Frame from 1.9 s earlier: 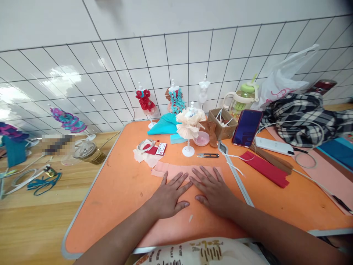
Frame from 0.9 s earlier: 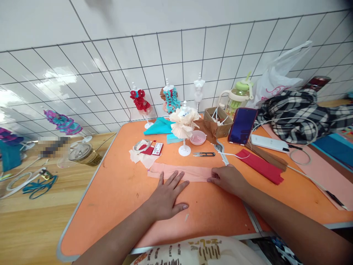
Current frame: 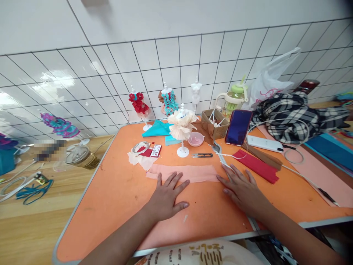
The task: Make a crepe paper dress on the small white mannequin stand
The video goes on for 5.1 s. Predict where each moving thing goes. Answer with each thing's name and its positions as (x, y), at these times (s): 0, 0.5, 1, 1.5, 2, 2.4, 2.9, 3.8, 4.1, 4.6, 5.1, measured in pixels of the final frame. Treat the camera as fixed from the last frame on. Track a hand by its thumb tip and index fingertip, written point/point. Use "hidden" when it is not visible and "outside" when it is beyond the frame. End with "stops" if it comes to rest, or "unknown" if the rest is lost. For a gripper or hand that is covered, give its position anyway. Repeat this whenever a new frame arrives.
left hand: (187, 205)/(189, 182) (173, 194)/(176, 177) (155, 181)/(159, 181) (155, 178)/(159, 176) (154, 178)/(158, 173) (178, 191)/(183, 175) (201, 209)/(201, 181) (204, 210)/(201, 180) (204, 211)/(201, 181) (201, 212)/(199, 181) (169, 206)/(168, 180)
right hand: (225, 188)/(217, 178) (204, 184)/(204, 186) (204, 180)/(205, 182) (205, 173)/(203, 175) (206, 177)/(206, 178) (206, 177)/(204, 177) (211, 177)/(208, 174) (209, 194)/(202, 178) (223, 185)/(216, 173) (203, 198)/(197, 178) (206, 196)/(199, 178)

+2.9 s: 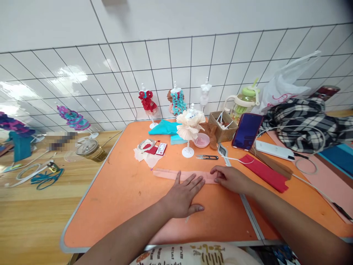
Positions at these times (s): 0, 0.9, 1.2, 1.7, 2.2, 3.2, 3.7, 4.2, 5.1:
pink crepe paper strip: (186, 175) (186, 174) (186, 175) (186, 177) (187, 178) (180, 179) stops
left hand: (204, 210)/(206, 182) (207, 212)/(205, 181) (207, 212)/(205, 182) (204, 213)/(203, 182) (172, 204)/(173, 178) (163, 186)/(164, 181) (156, 176)/(160, 173) (163, 176)/(171, 165) (193, 204)/(195, 178)
right hand: (215, 180)/(212, 176) (213, 196)/(206, 180) (228, 188)/(221, 175) (207, 199)/(201, 179) (210, 198)/(204, 179) (200, 184)/(201, 184) (199, 176)/(200, 179) (197, 177)/(200, 176) (208, 178)/(207, 172)

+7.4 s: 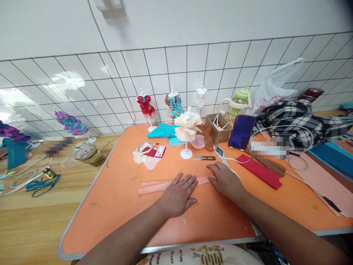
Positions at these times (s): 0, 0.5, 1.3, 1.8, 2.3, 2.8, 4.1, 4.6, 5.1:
pink crepe paper strip: (168, 185) (169, 185) (181, 185) (182, 186) (177, 187) (174, 189) (167, 194) (177, 191) (173, 193)
left hand: (197, 201)/(199, 183) (197, 201)/(199, 183) (174, 183)/(175, 186) (172, 193)/(177, 188) (164, 195)/(173, 189) (154, 190)/(156, 188) (140, 209)/(146, 186) (173, 211)/(174, 186) (145, 210)/(150, 190)
right hand: (210, 178)/(206, 170) (218, 185)/(212, 172) (202, 201)/(195, 180) (200, 197)/(193, 179) (189, 202)/(180, 184) unknown

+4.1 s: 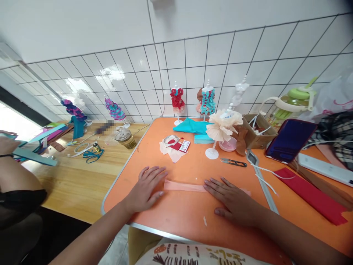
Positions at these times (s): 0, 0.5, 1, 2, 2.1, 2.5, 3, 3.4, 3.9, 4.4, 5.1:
pink crepe paper strip: (190, 188) (200, 187) (195, 188) (208, 184) (211, 186) (201, 177) (208, 168) (214, 166) (236, 152) (255, 147) (262, 190)
small mannequin with cream paper dress: (223, 128) (223, 128) (223, 128) (223, 128) (223, 128) (223, 128) (223, 128) (223, 128) (233, 133) (231, 145) (237, 149)
left hand: (164, 194)/(172, 175) (194, 205)/(198, 182) (168, 197)/(173, 180) (194, 184)/(193, 184) (200, 184)/(198, 185) (200, 178)/(199, 176) (207, 169)/(204, 166) (207, 155)/(204, 147) (224, 149)/(222, 152) (217, 158)/(216, 154) (225, 165)/(220, 158)

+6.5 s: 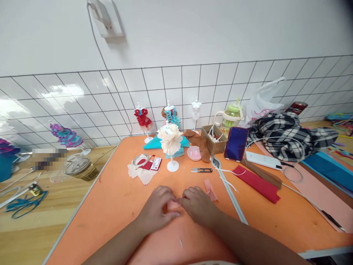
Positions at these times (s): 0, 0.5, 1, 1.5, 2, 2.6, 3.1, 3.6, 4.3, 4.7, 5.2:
pink crepe paper strip: (208, 188) (186, 193) (173, 190) (161, 197) (169, 200) (180, 207) (180, 204) (181, 207) stops
left hand: (177, 206)/(174, 199) (164, 196)/(168, 198) (137, 207)/(146, 207) (130, 220)/(136, 214) (158, 206)/(160, 202) (166, 210)/(167, 204) (158, 203)/(158, 203) (161, 210)/(159, 207) (158, 206)/(162, 207) (155, 207)/(165, 206) (158, 213)/(165, 209)
right hand: (183, 206)/(182, 207) (206, 190)/(206, 192) (202, 191)/(191, 181) (187, 189)/(184, 188) (190, 194)/(185, 192) (199, 199)/(198, 197) (206, 204)/(205, 202) (208, 204)/(207, 204) (208, 201)/(206, 203) (208, 205)/(204, 205) (211, 208)/(206, 209)

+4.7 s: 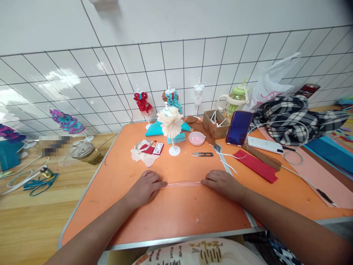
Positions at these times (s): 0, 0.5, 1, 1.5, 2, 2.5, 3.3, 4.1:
pink crepe paper strip: (183, 184) (184, 185) (185, 179) (190, 180) (189, 180) (181, 179) (173, 180) (178, 181)
left hand: (158, 185)/(167, 185) (160, 191)/(167, 188) (175, 187)/(181, 175) (181, 184)/(186, 181) (181, 186)/(187, 182) (176, 188)/(182, 179) (155, 181)/(163, 180) (160, 183)/(164, 185)
right hand: (208, 184)/(204, 184) (210, 187)/(205, 187) (197, 183)/(194, 182) (207, 183)/(201, 182) (198, 185)/(191, 176) (192, 198)/(184, 179) (193, 197)/(185, 179) (201, 185)/(192, 176)

